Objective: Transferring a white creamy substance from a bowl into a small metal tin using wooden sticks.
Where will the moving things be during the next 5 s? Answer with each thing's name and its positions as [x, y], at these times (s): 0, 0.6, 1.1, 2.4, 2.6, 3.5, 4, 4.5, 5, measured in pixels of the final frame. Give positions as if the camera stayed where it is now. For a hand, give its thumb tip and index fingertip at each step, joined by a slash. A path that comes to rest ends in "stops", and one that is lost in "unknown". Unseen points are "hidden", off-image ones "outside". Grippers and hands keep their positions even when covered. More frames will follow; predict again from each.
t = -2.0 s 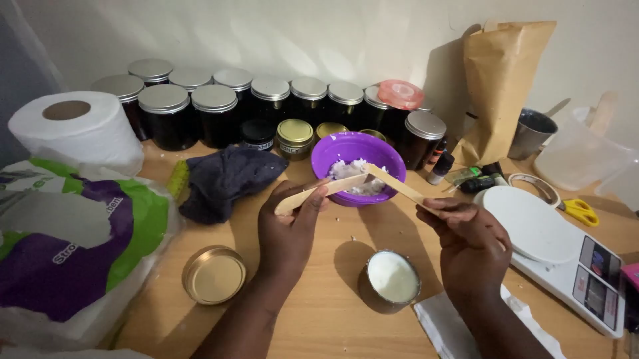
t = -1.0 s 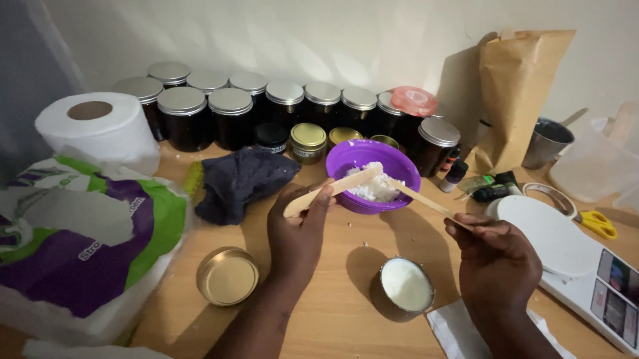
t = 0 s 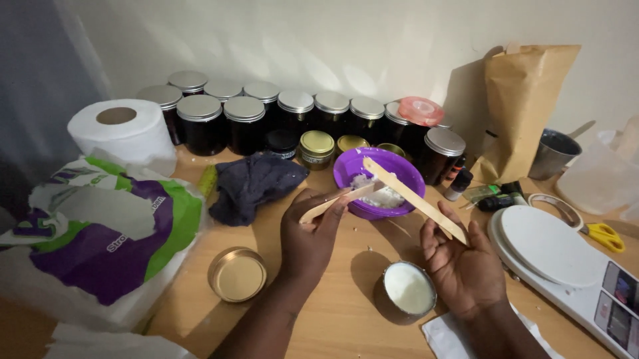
wooden stick with rounded ends: [341, 200] [345, 200] [338, 197] [333, 190] [341, 196] [330, 202] [322, 204] [319, 204] [324, 207]
wooden stick with a flat cut end: [415, 200] [419, 194] [433, 200] [448, 202] [448, 204] [435, 211] [427, 221] [426, 216] [430, 214]
left hand: [345, 201]/[347, 188] [346, 203]/[347, 189] [336, 198]/[338, 187] [329, 194]/[328, 183] [336, 197]/[337, 188] [332, 209]/[333, 203] [324, 209]/[318, 197] [323, 211]/[321, 202] [326, 213]/[331, 208]
right hand: [473, 220]/[441, 205] [456, 221]/[453, 211] [479, 231]/[470, 215] [492, 225]/[467, 213] [482, 225]/[464, 213] [472, 230]/[460, 229] [454, 232]/[442, 234] [458, 221]/[440, 223] [456, 219]/[442, 220]

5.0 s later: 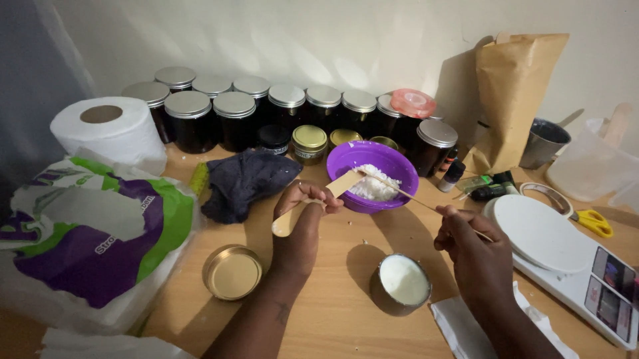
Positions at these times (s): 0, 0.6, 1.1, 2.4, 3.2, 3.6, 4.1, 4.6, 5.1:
wooden stick with rounded ends: [318, 200] [324, 203] [323, 199] [314, 187] [333, 195] [330, 198] [334, 195] [337, 193] [346, 200]
wooden stick with a flat cut end: [423, 204] [415, 210] [426, 200] [423, 197] [432, 191] [409, 212] [419, 203] [420, 198] [442, 192]
left hand: [319, 206]/[325, 201] [325, 207]/[334, 207] [322, 206]/[327, 202] [254, 185]/[310, 164] [341, 203]/[348, 201] [340, 208]/[344, 203] [331, 208]/[339, 186] [328, 211]/[332, 200] [335, 216]/[344, 210]
right hand: [449, 208]/[435, 210] [441, 216]/[429, 232] [456, 207]/[438, 208] [445, 214]/[434, 199] [462, 211]/[443, 195] [440, 226]/[421, 215] [442, 218]/[428, 207] [446, 213]/[430, 202] [471, 208]/[461, 192]

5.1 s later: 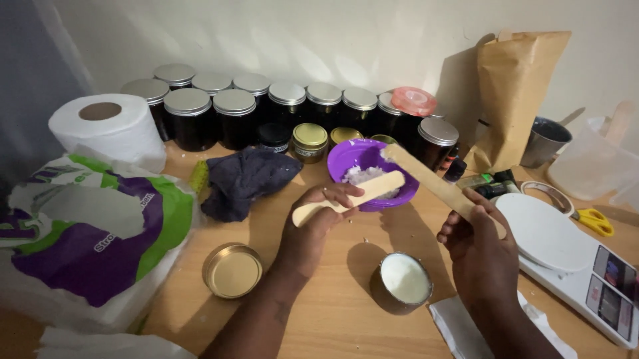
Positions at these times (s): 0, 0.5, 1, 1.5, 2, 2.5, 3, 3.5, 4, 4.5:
wooden stick with rounded ends: [348, 198] [346, 200] [337, 189] [349, 196] [328, 187] [326, 180] [319, 191] [319, 185] [329, 188] [323, 188]
wooden stick with a flat cut end: [444, 190] [437, 194] [445, 201] [415, 191] [413, 198] [434, 186] [424, 203] [431, 196] [452, 186] [448, 202]
left hand: [337, 215]/[346, 208] [341, 215]/[354, 216] [337, 202]/[341, 201] [339, 213]/[348, 209] [325, 205]/[328, 195] [316, 193]/[313, 180] [319, 202]/[312, 204] [310, 197]/[298, 201] [316, 199]/[306, 205] [312, 202]/[305, 202]
right hand: [474, 207]/[463, 191] [473, 215]/[456, 195] [490, 220]/[471, 206] [436, 218]/[426, 196] [436, 224]/[424, 205] [458, 215]/[449, 202] [457, 219]/[442, 240] [455, 213]/[448, 208] [483, 204]/[474, 189] [484, 215]/[469, 204]

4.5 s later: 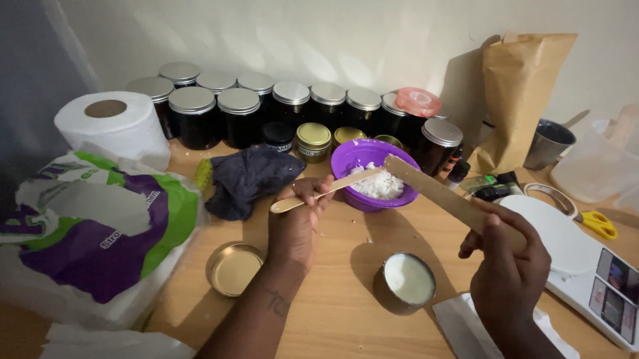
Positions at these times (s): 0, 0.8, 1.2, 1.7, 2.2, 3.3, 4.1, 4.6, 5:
wooden stick with rounded ends: [329, 188] [321, 184] [343, 200] [327, 188] [326, 180] [321, 179] [346, 189] [336, 185] [321, 176]
wooden stick with a flat cut end: [455, 203] [430, 203] [410, 209] [440, 195] [404, 200] [411, 190] [440, 193] [448, 200] [455, 194]
left hand: [317, 202]/[310, 202] [312, 195]/[297, 198] [328, 216]/[333, 218] [324, 193]/[318, 197] [314, 181]/[317, 171] [304, 183]/[290, 182] [337, 191]/[332, 194] [325, 187]/[319, 187] [312, 181]/[303, 162]
right hand: [491, 217]/[476, 206] [455, 228]/[444, 207] [451, 240]/[431, 218] [463, 220]/[452, 203] [423, 239]/[414, 206] [434, 232]/[422, 202] [486, 219]/[492, 228] [493, 233]/[503, 234] [505, 217]/[495, 205]

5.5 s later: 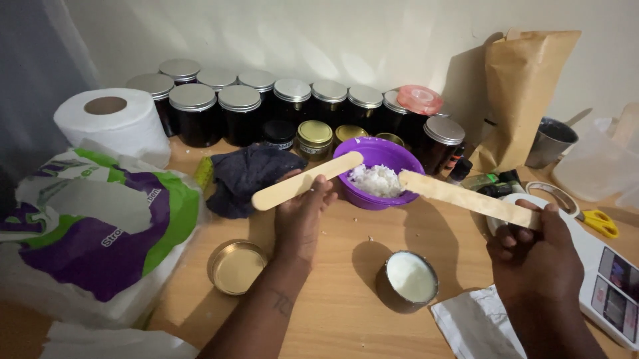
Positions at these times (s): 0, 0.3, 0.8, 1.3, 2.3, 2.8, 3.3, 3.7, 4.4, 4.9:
wooden stick with rounded ends: [308, 181] [317, 165] [327, 166] [323, 165] [347, 164] stops
wooden stick with a flat cut end: [470, 199] [461, 207] [460, 209] [458, 212] [474, 197] [497, 239] [491, 250] [489, 259] [499, 250] [502, 250]
left hand: [323, 176]/[315, 171] [317, 179]/[309, 168] [331, 186]/[327, 183] [300, 174]/[271, 169] [330, 186]/[316, 184] [405, 312]/[398, 246] [402, 314]/[400, 260] [406, 314]/[408, 257] [404, 314]/[407, 250] [405, 316]/[409, 259]
right hand: [549, 204]/[522, 206] [535, 207]/[516, 209] [534, 200]/[516, 207] [535, 200]/[516, 208] [565, 202]/[523, 201] [621, 213]/[557, 214] [594, 220]/[542, 200] [533, 231]/[537, 243] [577, 225]/[566, 212] [561, 220]/[559, 221]

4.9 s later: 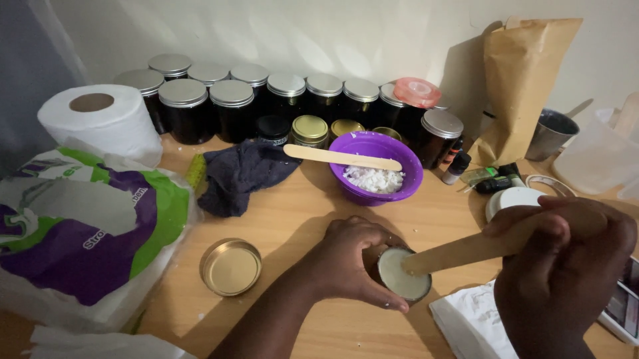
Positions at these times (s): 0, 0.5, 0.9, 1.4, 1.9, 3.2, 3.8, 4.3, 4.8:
wooden stick with a flat cut end: [501, 243] [498, 236] [490, 233] [482, 233] [468, 236] [506, 229] [509, 249] [518, 249] [511, 241]
left hand: [402, 312]/[406, 254] [402, 315]/[404, 258] [400, 315]/[405, 250] [400, 315]/[408, 253] [400, 316]/[411, 256] [400, 310]/[409, 217] [406, 314]/[405, 245] [404, 312]/[405, 252] [403, 311]/[407, 251]
right hand: [562, 211]/[560, 212] [561, 199]/[560, 198] [556, 196]/[544, 198] [545, 203]/[533, 200] [528, 201]/[516, 204] [586, 201]/[571, 200] [565, 239]/[559, 228] [568, 232]/[550, 265] [571, 220]/[573, 226]

